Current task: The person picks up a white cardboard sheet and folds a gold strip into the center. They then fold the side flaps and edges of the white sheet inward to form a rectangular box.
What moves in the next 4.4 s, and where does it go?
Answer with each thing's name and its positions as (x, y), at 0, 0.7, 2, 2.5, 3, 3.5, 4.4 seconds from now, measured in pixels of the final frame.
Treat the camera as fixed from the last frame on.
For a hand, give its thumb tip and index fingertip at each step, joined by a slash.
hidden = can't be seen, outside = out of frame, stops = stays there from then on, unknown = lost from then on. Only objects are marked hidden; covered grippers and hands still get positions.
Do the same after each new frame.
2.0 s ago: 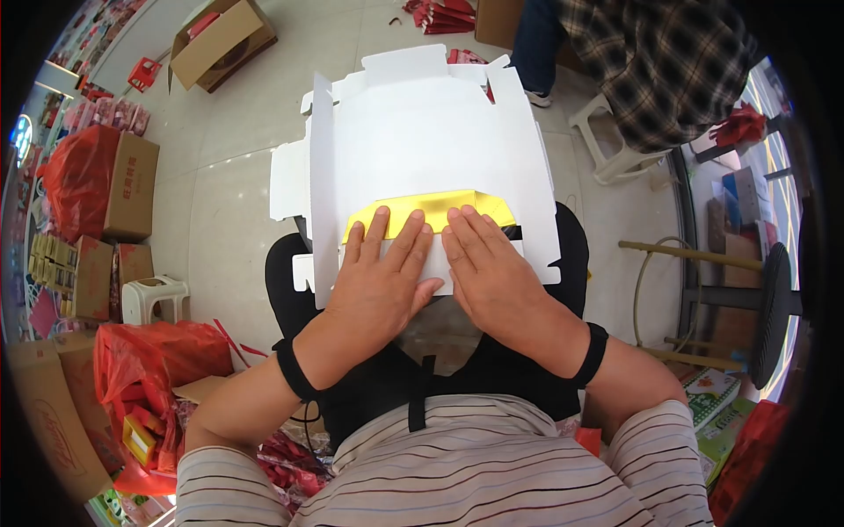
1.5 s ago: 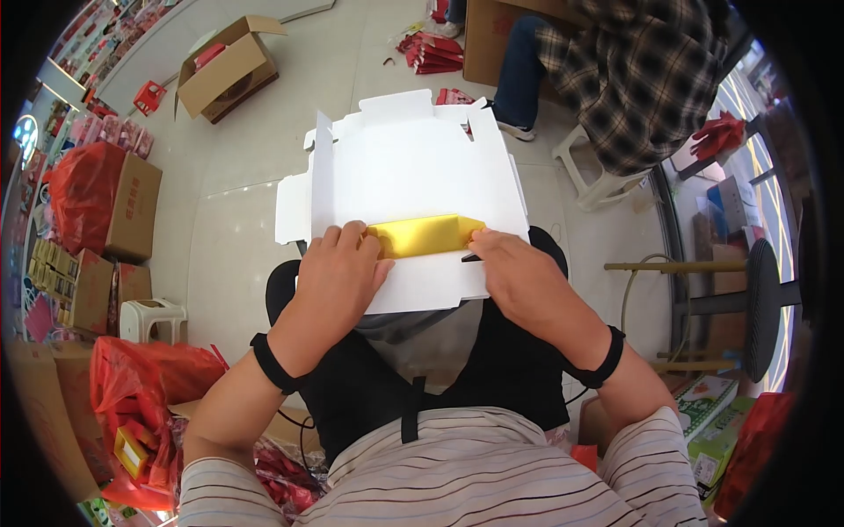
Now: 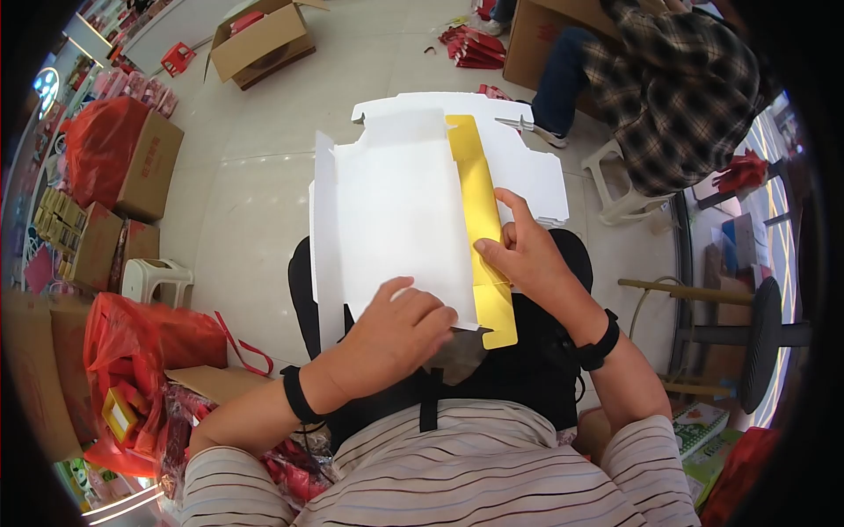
white and gold cardboard box blank: (406, 227) (430, 239) (453, 230) (463, 227) (465, 220) (463, 212) (471, 203)
left hand: (441, 343)/(449, 323) (377, 293)/(380, 269) (416, 258)/(403, 256) (436, 271)/(421, 263) (439, 272)/(428, 262) (438, 270)/(427, 262) (458, 272)/(454, 264)
right hand: (481, 247)/(495, 199) (507, 252)/(494, 232) (505, 295)/(499, 274) (497, 264)/(505, 261) (497, 257)/(508, 257) (499, 262)/(507, 260) (501, 277)/(502, 251)

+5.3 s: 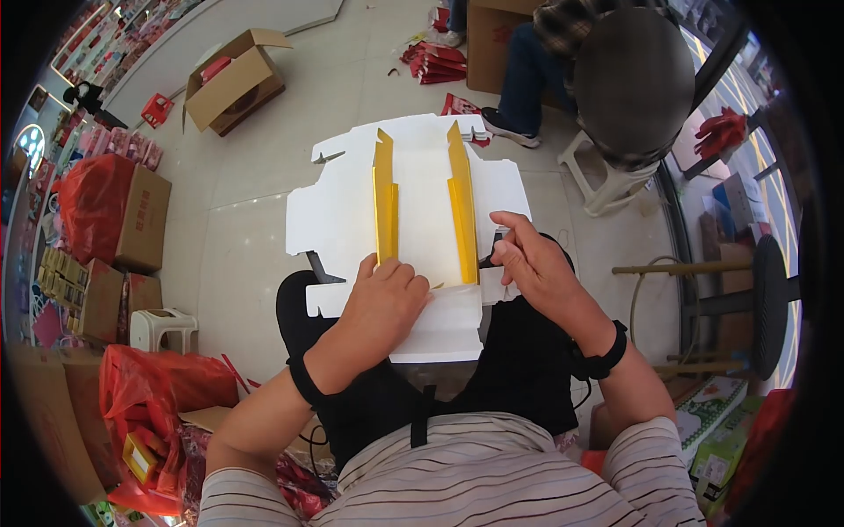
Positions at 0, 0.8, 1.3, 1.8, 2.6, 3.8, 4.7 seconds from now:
white and gold cardboard box blank: (423, 237) (426, 238) (425, 238) (426, 232) (430, 234) (434, 231) (433, 219)
left hand: (422, 299)/(416, 293) (420, 301)/(414, 294) (423, 299)/(412, 293) (416, 290)/(413, 273) (380, 334)/(390, 314) (387, 307)/(425, 286) (409, 307)/(412, 282)
right hand: (497, 249)/(492, 220) (479, 355)/(458, 288) (486, 341)/(471, 276) (466, 302)/(475, 290) (470, 298)/(479, 289) (488, 311)/(475, 296) (466, 303)/(472, 271)

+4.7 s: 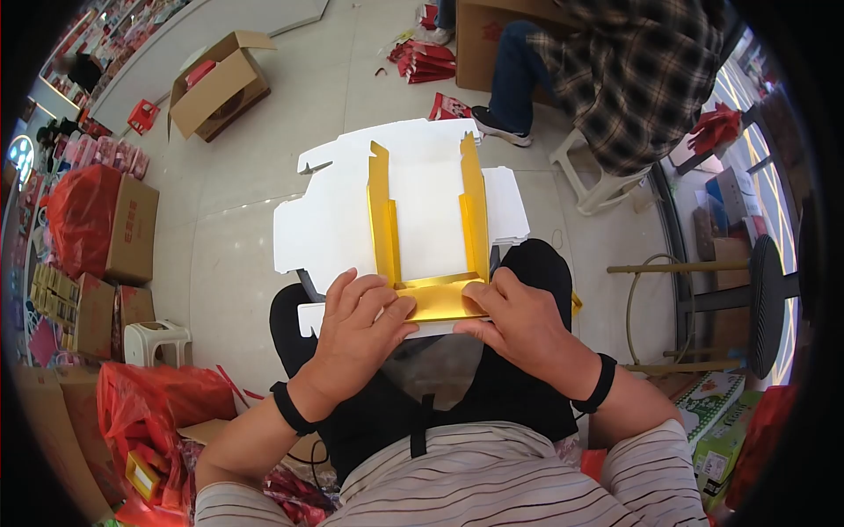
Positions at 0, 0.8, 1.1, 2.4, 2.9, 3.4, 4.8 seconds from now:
white and gold cardboard box blank: (429, 237) (421, 246) (427, 247) (406, 268) (410, 277) (410, 270) (404, 240)
left hand: (406, 328)/(409, 304) (403, 321)/(407, 310) (443, 328)/(423, 291) (397, 365)/(402, 327) (388, 355)/(376, 337) (387, 327)/(377, 314) (395, 302)/(402, 284)
right hand: (464, 325)/(470, 292) (470, 318)/(478, 304) (457, 335)/(464, 316) unknown

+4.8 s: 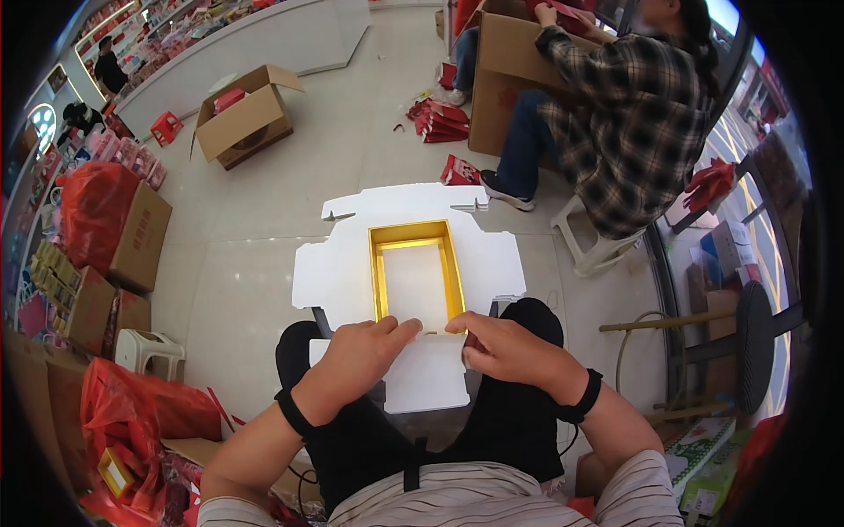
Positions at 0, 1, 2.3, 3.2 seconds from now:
white and gold cardboard box blank: (417, 290) (415, 300) (437, 292) (439, 281)
left hand: (404, 344)/(411, 329) (378, 390)/(382, 366) (389, 351)/(436, 336) (414, 346)/(414, 319)
right hand: (460, 352)/(453, 330) (459, 338)/(460, 333) (475, 351)/(467, 337) (460, 346)/(469, 319)

